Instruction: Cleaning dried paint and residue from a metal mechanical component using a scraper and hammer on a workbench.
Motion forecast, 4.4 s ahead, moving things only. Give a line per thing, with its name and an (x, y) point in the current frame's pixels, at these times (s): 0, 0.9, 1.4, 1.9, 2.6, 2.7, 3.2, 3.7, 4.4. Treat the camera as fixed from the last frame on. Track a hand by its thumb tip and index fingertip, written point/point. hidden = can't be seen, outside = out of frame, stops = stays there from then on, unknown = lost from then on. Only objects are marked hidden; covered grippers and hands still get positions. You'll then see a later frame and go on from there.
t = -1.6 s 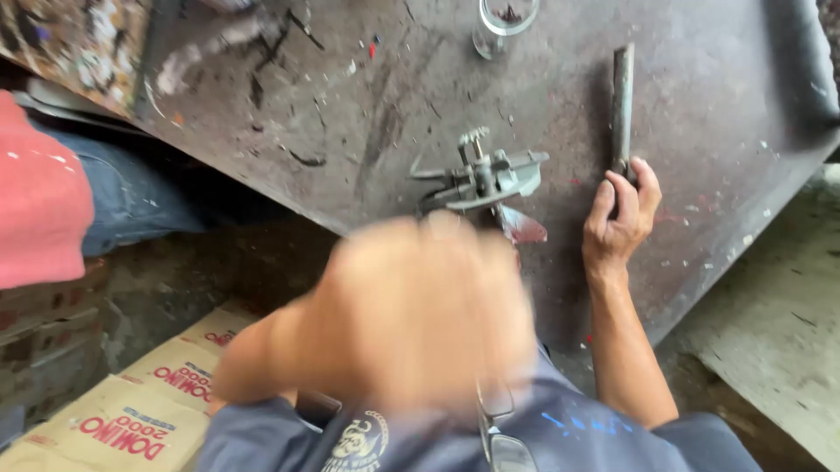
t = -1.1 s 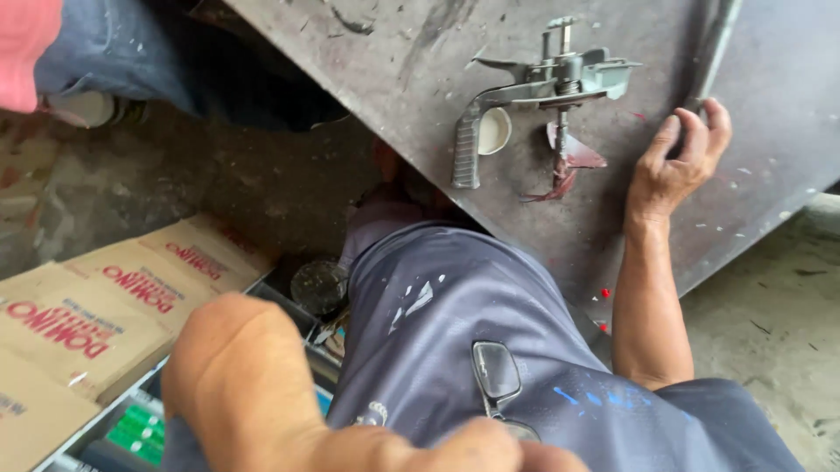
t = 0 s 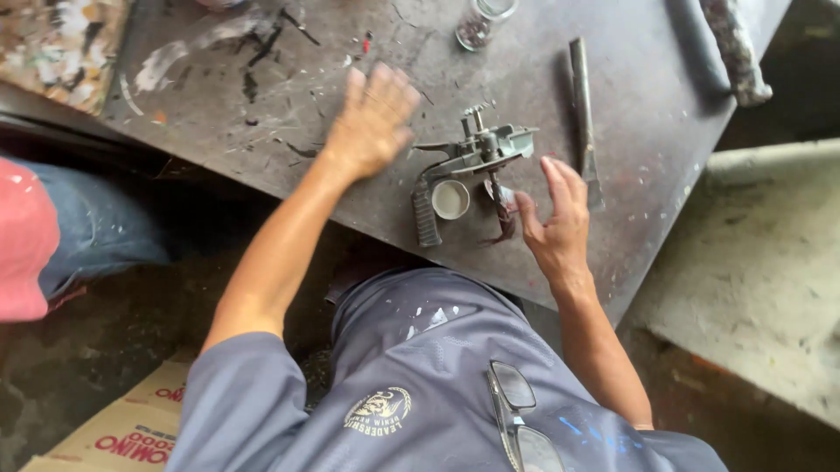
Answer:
metal paint-mixing lid with paddle and handle: (483, 164) (350, 110) (313, 232) (372, 200) (349, 216) (351, 212) (369, 196) (354, 210) (362, 202)
small white jar lid: (450, 199) (439, 150) outside outside outside outside (436, 127) (447, 101) outside
left hand: (412, 132)/(419, 90) (334, 148)/(308, 95) (311, 260)/(285, 230) (362, 228)/(340, 192) (348, 249)/(311, 223) (353, 244)/(317, 215) (371, 230)/(337, 201) (360, 240)/(329, 216) (366, 234)/(338, 212)
right hand: (521, 193)/(545, 159) (429, 186)/(427, 161) (523, 10)/(520, 6) (496, 27)/(504, 41) (503, 5)/outside outside (510, 7)/outside (436, 123)/(433, 77) (465, 26)/outside

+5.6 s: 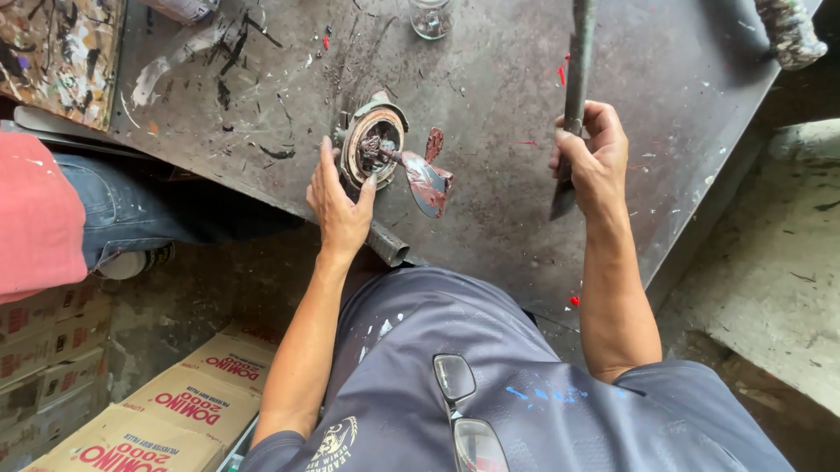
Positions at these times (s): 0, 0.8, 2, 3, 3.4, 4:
metal paint-mixing lid with paddle and handle: (383, 155) (385, 148) (133, 174) (364, 133) (384, 141) (387, 141)
long metal scraper: (574, 111) (564, 112) (571, 139) (588, 109) (615, 135) (536, 120)
left hand: (374, 178)/(325, 140) (436, 180)/(434, 151) (87, 238)/(115, 196) (432, 189)/(428, 188) (443, 217)/(440, 212) (441, 221)/(438, 210)
right hand: (560, 134)/(568, 112) (547, 140)/(565, 117) (327, 98)/(369, 51) (589, 143)/(610, 114) (594, 131)/(614, 124) (556, 93)/(533, 103)

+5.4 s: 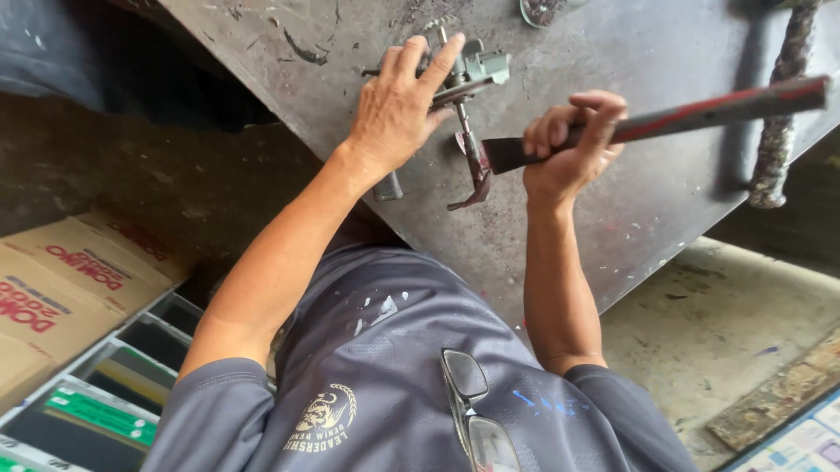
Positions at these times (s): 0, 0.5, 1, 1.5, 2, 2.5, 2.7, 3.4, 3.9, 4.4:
metal paint-mixing lid with paddle and handle: (457, 105) (467, 102) (475, 136) (456, 115) (461, 121) (466, 166) (468, 174) (467, 176) (468, 169) (462, 168)
long metal scraper: (643, 127) (715, 232) (694, 241) (623, 258) (548, 245) (560, 244) (566, 242) (517, 223) (521, 232) (503, 245)
left hand: (452, 113)/(459, 37) (460, 92)/(446, 40) (468, 125)/(450, 92) (436, 105)/(447, 107) (456, 118)/(458, 119) (458, 184)/(444, 72) (461, 199)/(444, 89) (452, 198)/(442, 113) (456, 187)/(453, 106) (449, 190)/(459, 109)
right hand: (616, 111)/(576, 109) (669, 207)/(637, 189) (725, 261)/(705, 207) (658, 294)/(660, 281) (540, 285)/(537, 281) (557, 287)/(557, 256) (557, 288)/(569, 255) (507, 279)/(522, 246) (507, 258)/(505, 222) (500, 260)/(493, 267)

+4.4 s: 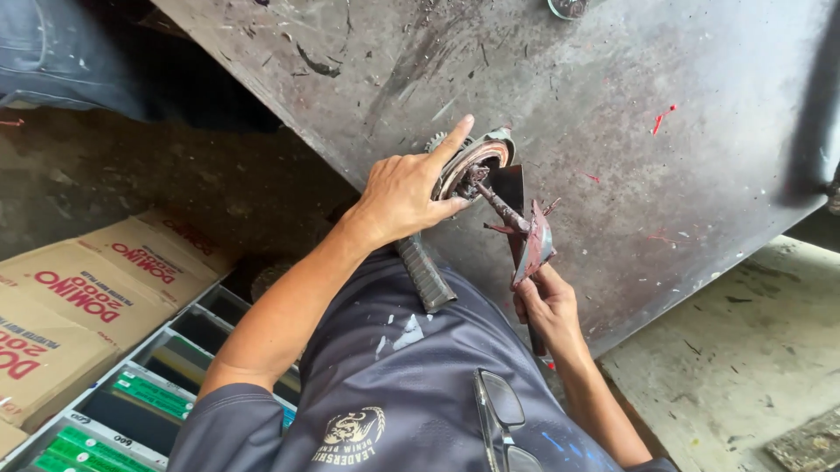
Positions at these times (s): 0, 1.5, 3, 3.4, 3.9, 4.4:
metal paint-mixing lid with paddle and handle: (475, 184) (461, 197) (472, 156) (476, 158) (484, 168) (481, 161)
long metal scraper: (521, 262) (505, 240) (556, 239) (557, 224) (577, 214) (571, 222)
left hand: (462, 206)/(472, 121) (453, 220)/(449, 133) (458, 131)/(449, 123) (456, 135)/(461, 131) (463, 142)/(453, 131) (458, 139)/(461, 147)
right hand: (520, 274)/(513, 281) (506, 277)/(513, 241) (561, 269)/(557, 232) (576, 249)/(564, 213) (583, 235)/(565, 196) (577, 242)/(553, 203)

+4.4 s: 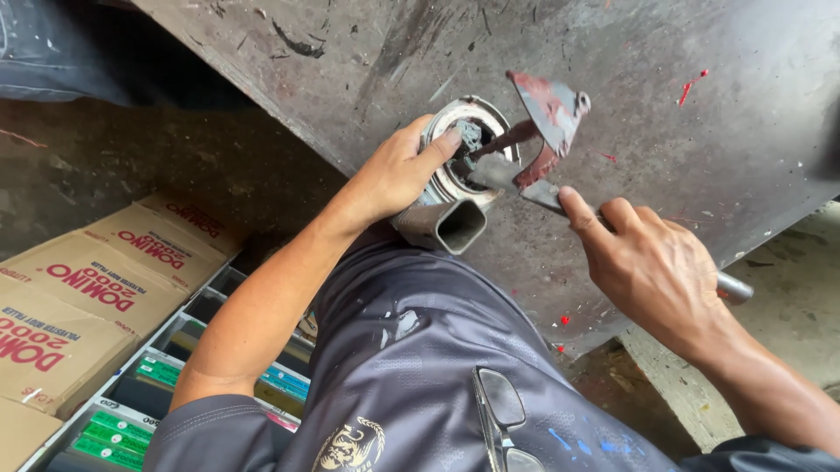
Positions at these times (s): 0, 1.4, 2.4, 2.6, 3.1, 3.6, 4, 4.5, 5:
metal paint-mixing lid with paddle and handle: (483, 151) (494, 175) (504, 170) (494, 167) (500, 182) (494, 194) (490, 188) (490, 155) (541, 150)
long metal scraper: (584, 214) (534, 272) (557, 250) (552, 260) (564, 259) (578, 261) (574, 258) (584, 244) (609, 225)
left hand: (456, 131)/(461, 134) (471, 168)/(460, 123) (497, 165)/(472, 128) (486, 161)/(463, 127) (493, 175)/(473, 127) (472, 199)/(467, 140) (475, 189)/(472, 135) (483, 167)/(507, 110) (518, 154)/(580, 130)
right hand: (590, 235)/(565, 193) (528, 262)/(529, 223) (551, 251)/(537, 214) (540, 257)/(537, 216) (550, 256)/(541, 216) (561, 252)/(558, 265) (573, 251)/(559, 236) (582, 245)/(568, 204) (591, 216)/(600, 185)

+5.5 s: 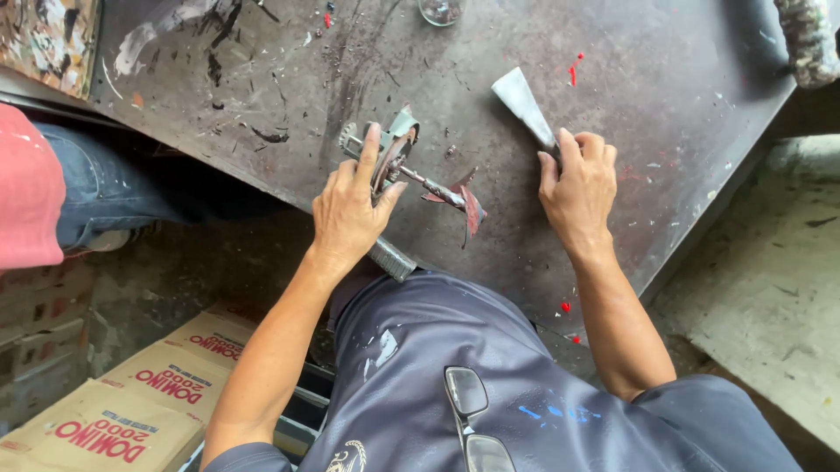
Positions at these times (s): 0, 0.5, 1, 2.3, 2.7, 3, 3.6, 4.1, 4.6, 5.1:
metal paint-mixing lid with paddle and handle: (398, 168) (404, 183) (396, 176) (375, 178) (376, 178) (379, 179) (379, 177) (376, 166) (379, 163) (367, 178)
long metal scraper: (551, 144) (506, 155) (506, 155) (506, 155) (506, 155) (506, 155) (506, 155) (506, 155) (537, 153) (574, 162)
small white jar lid: hidden outside outside (493, 26) stops
left hand: (402, 187)/(375, 127) (400, 197)/(360, 135) (397, 189)/(349, 135) (380, 189)/(325, 148) (380, 193)/(327, 156) (382, 193)/(328, 157) (377, 185)/(325, 146) (372, 177)/(322, 135) (368, 167)/(327, 130) (358, 181)/(363, 163)

